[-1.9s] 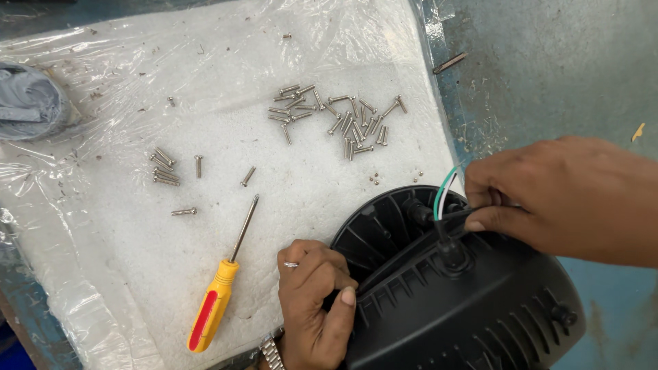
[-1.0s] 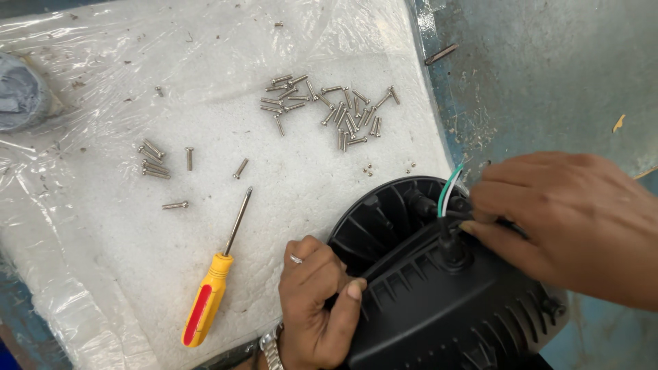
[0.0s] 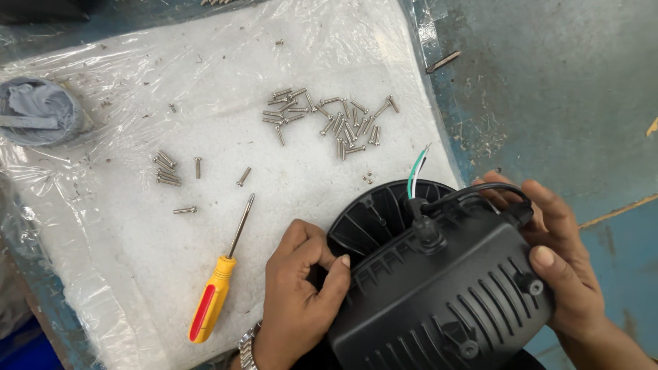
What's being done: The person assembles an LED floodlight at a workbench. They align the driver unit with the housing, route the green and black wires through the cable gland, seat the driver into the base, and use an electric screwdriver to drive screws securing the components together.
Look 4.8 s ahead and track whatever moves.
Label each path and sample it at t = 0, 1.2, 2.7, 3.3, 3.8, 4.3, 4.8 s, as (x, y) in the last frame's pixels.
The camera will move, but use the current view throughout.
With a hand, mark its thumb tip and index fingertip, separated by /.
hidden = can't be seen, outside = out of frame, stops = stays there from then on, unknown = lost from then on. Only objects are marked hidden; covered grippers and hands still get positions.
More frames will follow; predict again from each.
black ribbed driver cover: (442, 298) (446, 292) (364, 230) (355, 224) (360, 251) (322, 222) (270, 206)
round black finned floodlight housing: (403, 236) (401, 234) (366, 239) (363, 244) (369, 247) (370, 242) (377, 257)
left hand: (346, 262)/(331, 273) (345, 253)/(321, 271) (326, 281)/(390, 146) (314, 283)/(368, 141) (313, 319)/(365, 162) (266, 290)/(315, 124) (194, 288)/(252, 128)
right hand: (537, 250)/(523, 187) (543, 266)/(505, 224) (502, 193)/(469, 145) (478, 193)/(457, 155) (476, 194)/(458, 153) (470, 193)/(458, 154) (423, 235)/(456, 181)

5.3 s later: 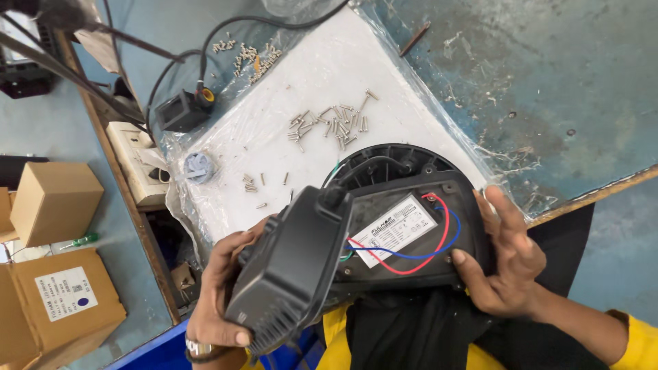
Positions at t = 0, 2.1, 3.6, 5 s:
black ribbed driver cover: (288, 269) (268, 185) (267, 174) (267, 174)
white-labelled LED driver: (393, 230) (393, 230) (388, 207) (361, 229)
green electric screwdriver: hidden (476, 145) (517, 120) (439, 88)
left hand: (242, 334)/(249, 231) (318, 225)/(293, 213) (408, 218)/(382, 179) (411, 249)/(371, 198)
right hand: (458, 250)/(522, 234) outside (449, 268)/(391, 227) outside

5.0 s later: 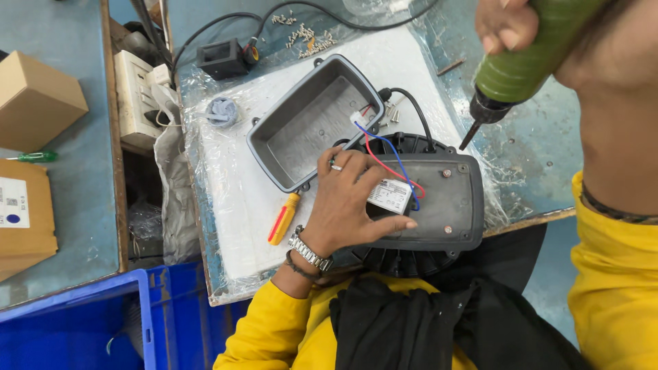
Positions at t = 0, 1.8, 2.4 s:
white-labelled LED driver: (382, 193) (385, 192) (367, 174)
left hand: (411, 228)/(389, 177) (384, 210)/(383, 161) (366, 195)/(365, 157)
right hand: outside/(527, 22) (477, 90)/(487, 86) (400, 196)/(403, 149)

